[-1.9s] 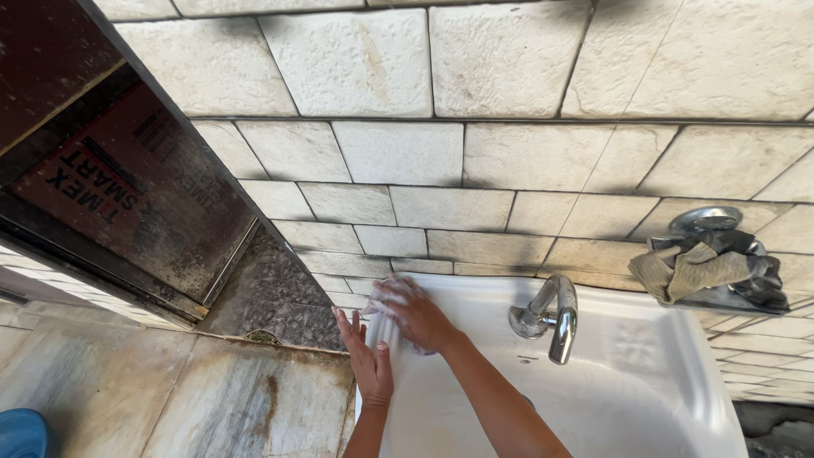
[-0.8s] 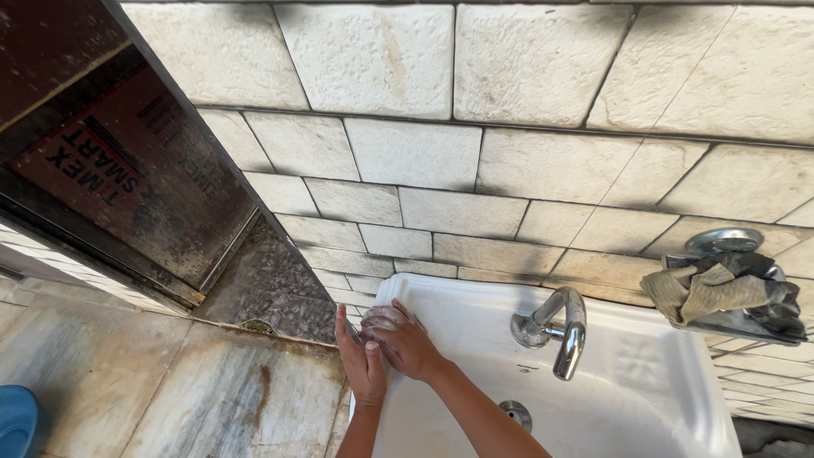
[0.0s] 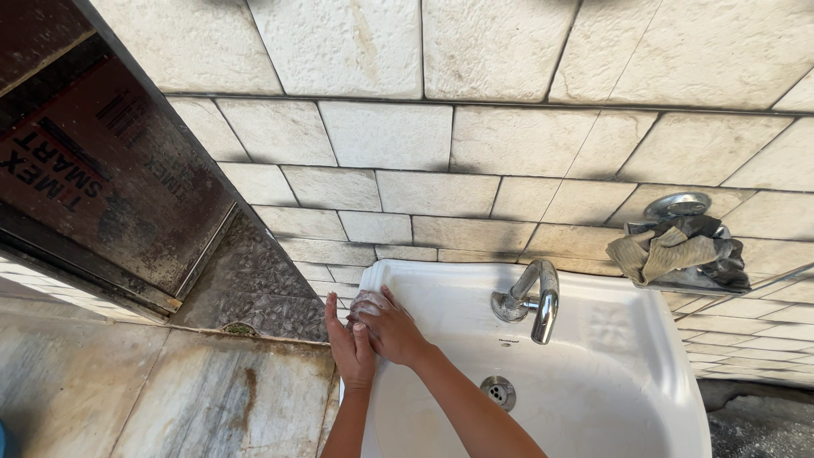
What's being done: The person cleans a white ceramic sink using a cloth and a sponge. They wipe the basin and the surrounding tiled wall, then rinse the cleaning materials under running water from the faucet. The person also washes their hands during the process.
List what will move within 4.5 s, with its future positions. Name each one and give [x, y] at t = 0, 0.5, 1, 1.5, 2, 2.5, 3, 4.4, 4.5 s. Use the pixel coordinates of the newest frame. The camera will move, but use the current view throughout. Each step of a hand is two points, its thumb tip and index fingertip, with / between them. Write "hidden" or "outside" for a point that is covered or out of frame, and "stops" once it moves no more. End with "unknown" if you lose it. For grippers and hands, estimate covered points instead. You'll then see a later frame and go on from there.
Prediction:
pink and white cloth: [365, 308] [391, 294] [404, 291] [448, 303] [398, 435] [569, 398] [543, 400] outside [599, 420]
left hand: [357, 322]/[331, 297] [353, 324]/[326, 301] [377, 323]/[358, 300] [384, 316]/[361, 293] [384, 311]/[362, 293] [383, 309]/[359, 289] [384, 314]/[359, 292] stops
right hand: [359, 329]/[351, 320] [402, 320]/[386, 287] [390, 310]/[388, 279] [434, 308]/[450, 280] [402, 442]/[388, 403] [543, 429]/[558, 385] [523, 427]/[524, 390] outside/[522, 447] [575, 454]/[565, 410]

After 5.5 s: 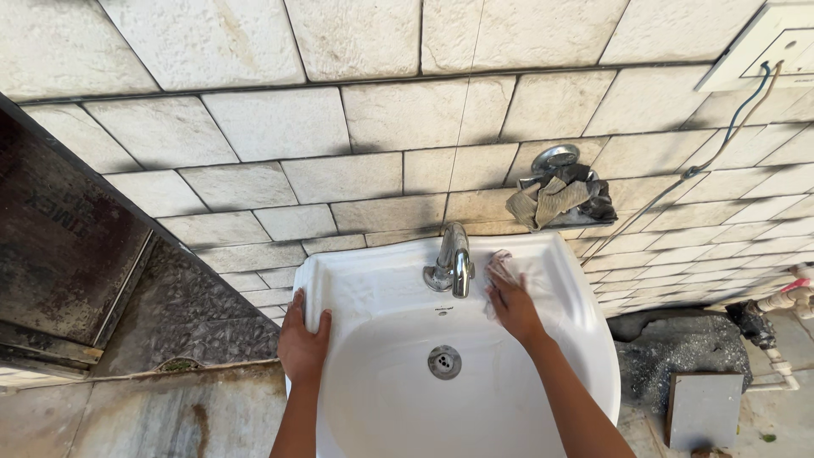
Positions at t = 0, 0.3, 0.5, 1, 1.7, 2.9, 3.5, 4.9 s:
pink and white cloth: [500, 275] [509, 297] stops
black and beige scrubbing rag: [561, 198] [561, 198] [555, 203] [470, 327] [445, 330] [423, 372] stops
left hand: [328, 311]/[300, 291] [325, 310]/[297, 291] [324, 309]/[296, 290] [433, 329]/[414, 296] [458, 312]/[442, 305] [443, 297]/[436, 288] [419, 311]/[434, 294] [447, 315]/[473, 320]
right hand: [488, 286]/[487, 265] [543, 203]/[570, 174] [521, 211]/[542, 191] [492, 304]/[480, 296] [467, 308]/[465, 304] [450, 295]/[431, 294] [438, 314]/[428, 293] [474, 329]/[470, 332]

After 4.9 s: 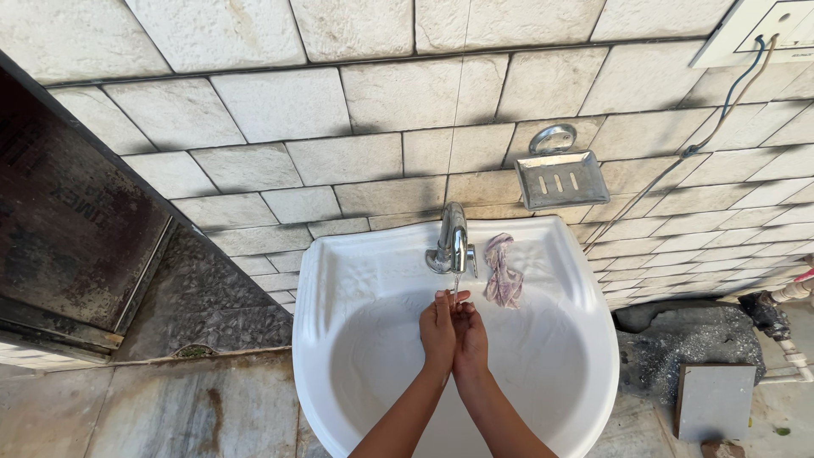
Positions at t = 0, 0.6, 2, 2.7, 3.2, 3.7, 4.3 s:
left hand: [440, 292]/[466, 298] [436, 288]/[466, 299] [424, 275]/[451, 279] [437, 262]/[457, 288] [436, 280]/[467, 296] [580, 133]/[590, 123] [425, 290]/[458, 287]
right hand: [469, 308]/[466, 311] [464, 306]/[458, 304] [467, 281]/[462, 291] [465, 283]/[466, 290] [469, 302]/[467, 308] [585, 123]/[564, 132] [477, 296]/[470, 305]

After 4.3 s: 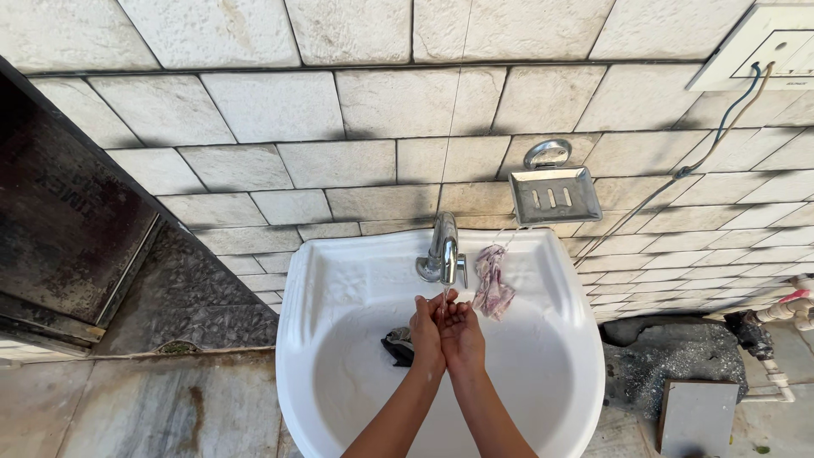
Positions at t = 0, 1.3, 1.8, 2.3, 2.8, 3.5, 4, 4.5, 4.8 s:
left hand: [417, 296]/[451, 295] [437, 319]/[462, 321] [460, 270]/[488, 260] [413, 305]/[440, 298] [429, 287]/[452, 295] [423, 300]/[451, 312] [426, 327]/[447, 340] [429, 315]/[454, 327] [469, 255]/[495, 256]
right hand: [469, 305]/[462, 313] [469, 334]/[469, 335] [525, 284]/[508, 266] [459, 309]/[454, 319] [469, 305]/[463, 315] [456, 321]/[450, 325] [448, 342]/[443, 342] [457, 327]/[450, 325] [507, 270]/[499, 259]

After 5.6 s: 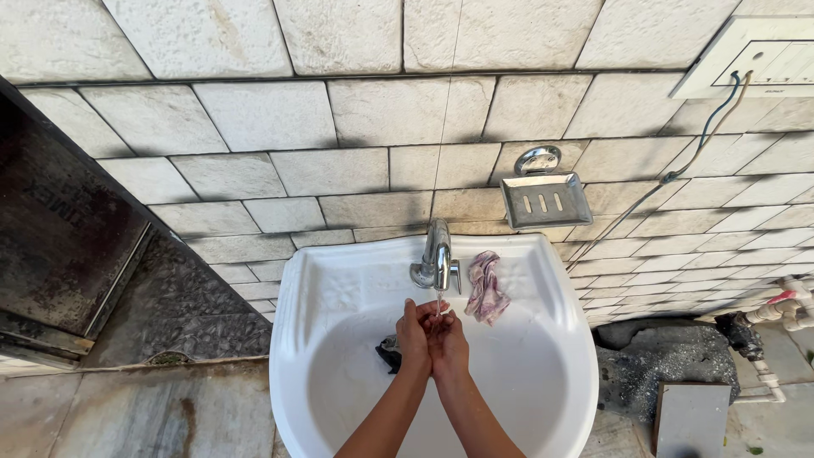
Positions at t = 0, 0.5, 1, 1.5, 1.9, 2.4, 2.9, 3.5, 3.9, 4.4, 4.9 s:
black and beige scrubbing rag: [389, 352] [389, 352] [389, 352] [389, 352] [396, 350] [433, 355] [424, 360] [430, 378] [434, 371] [430, 376] [435, 354]
left hand: [408, 300]/[439, 306] [416, 301]/[440, 317] [532, 177]/[553, 191] [465, 302]/[470, 295] [410, 378]/[411, 354] [438, 336]/[431, 337] [415, 338]/[412, 345] [424, 345]/[424, 329] [438, 339]/[438, 330] [432, 323]/[434, 328] [428, 304]/[439, 312]
right hand: [453, 314]/[447, 324] [453, 319]/[447, 323] [573, 197]/[556, 210] [471, 324]/[474, 308] [415, 370]/[416, 352] [436, 335]/[440, 324] [449, 329]/[443, 330] [438, 356]/[422, 325] [447, 335]/[448, 322] [438, 318]/[438, 319] [446, 308]/[436, 304]

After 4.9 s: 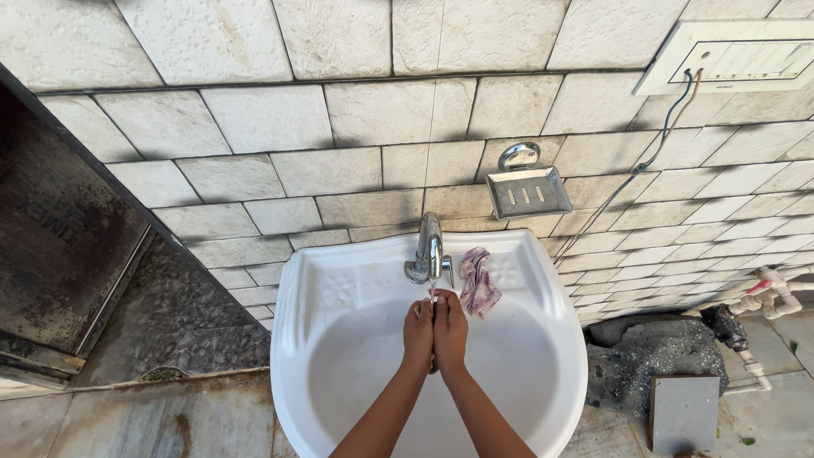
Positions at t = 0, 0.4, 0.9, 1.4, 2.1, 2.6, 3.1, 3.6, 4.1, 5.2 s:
black and beige scrubbing rag: [432, 333] [431, 321] [438, 317] [442, 331] [449, 338] [452, 335] [436, 338] [431, 338] [440, 337] [438, 317]
left hand: [425, 297]/[436, 305] [414, 291]/[428, 298] [423, 290]/[429, 294] [446, 294]/[446, 303] [433, 313]/[430, 311] [422, 329]/[431, 329] [435, 331]/[430, 311] [429, 319]/[425, 306] [431, 329]/[438, 317] [427, 324]/[437, 310]
right hand: [442, 299]/[433, 296] [427, 296]/[423, 288] [441, 292]/[436, 285] [447, 257]/[448, 259] [451, 317]/[447, 314] [469, 311]/[465, 307] [444, 334]/[440, 306] [445, 336]/[455, 295] [437, 341]/[446, 306] [438, 287]/[452, 262]

